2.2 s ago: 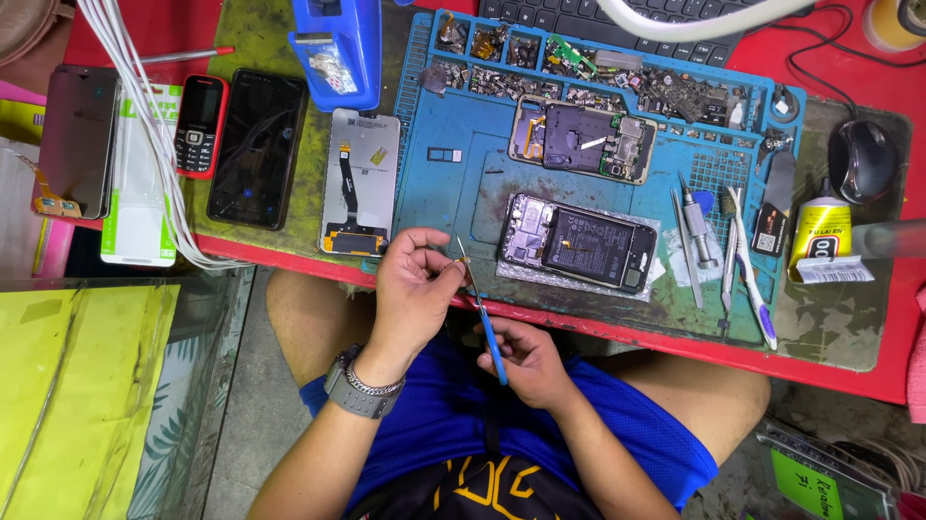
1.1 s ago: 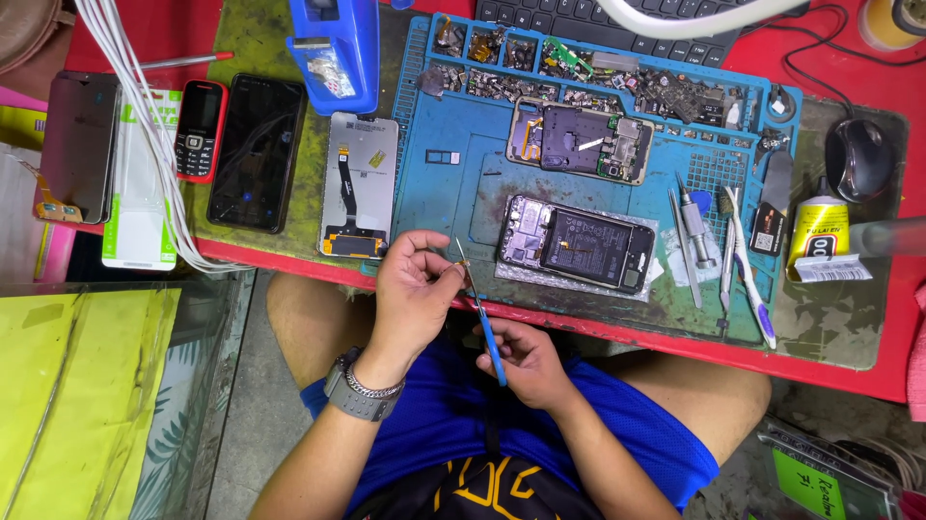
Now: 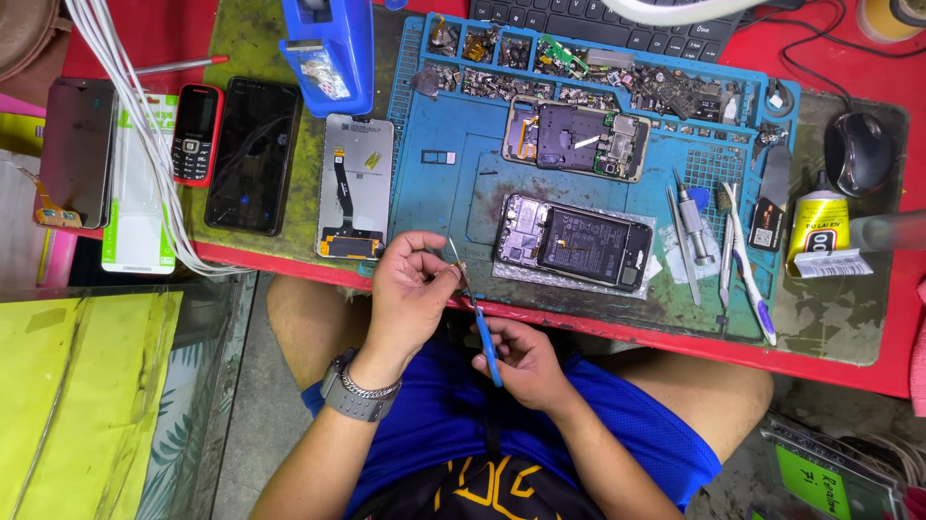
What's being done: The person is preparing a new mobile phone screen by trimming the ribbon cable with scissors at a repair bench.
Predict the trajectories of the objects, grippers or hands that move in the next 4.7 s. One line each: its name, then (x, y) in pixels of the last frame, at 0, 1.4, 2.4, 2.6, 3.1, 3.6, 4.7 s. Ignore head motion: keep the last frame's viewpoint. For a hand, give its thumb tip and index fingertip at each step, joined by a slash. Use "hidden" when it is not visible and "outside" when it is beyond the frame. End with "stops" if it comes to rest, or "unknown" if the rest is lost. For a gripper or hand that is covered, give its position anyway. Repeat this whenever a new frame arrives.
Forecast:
left hand: (452, 273)/(441, 242) (455, 271)/(441, 238) (451, 270)/(440, 239) (454, 270)/(441, 239) (457, 285)/(457, 272) (457, 288)/(461, 277) (432, 288)/(440, 257)

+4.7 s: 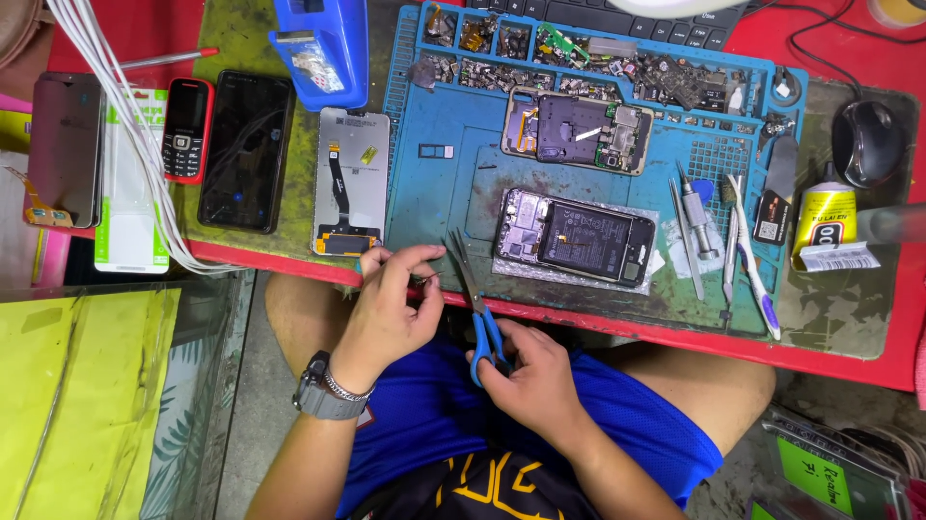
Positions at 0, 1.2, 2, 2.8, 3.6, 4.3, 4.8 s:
left hand: (430, 284)/(438, 252) (438, 298)/(476, 264) (422, 278)/(436, 235) (456, 265)/(431, 226) stops

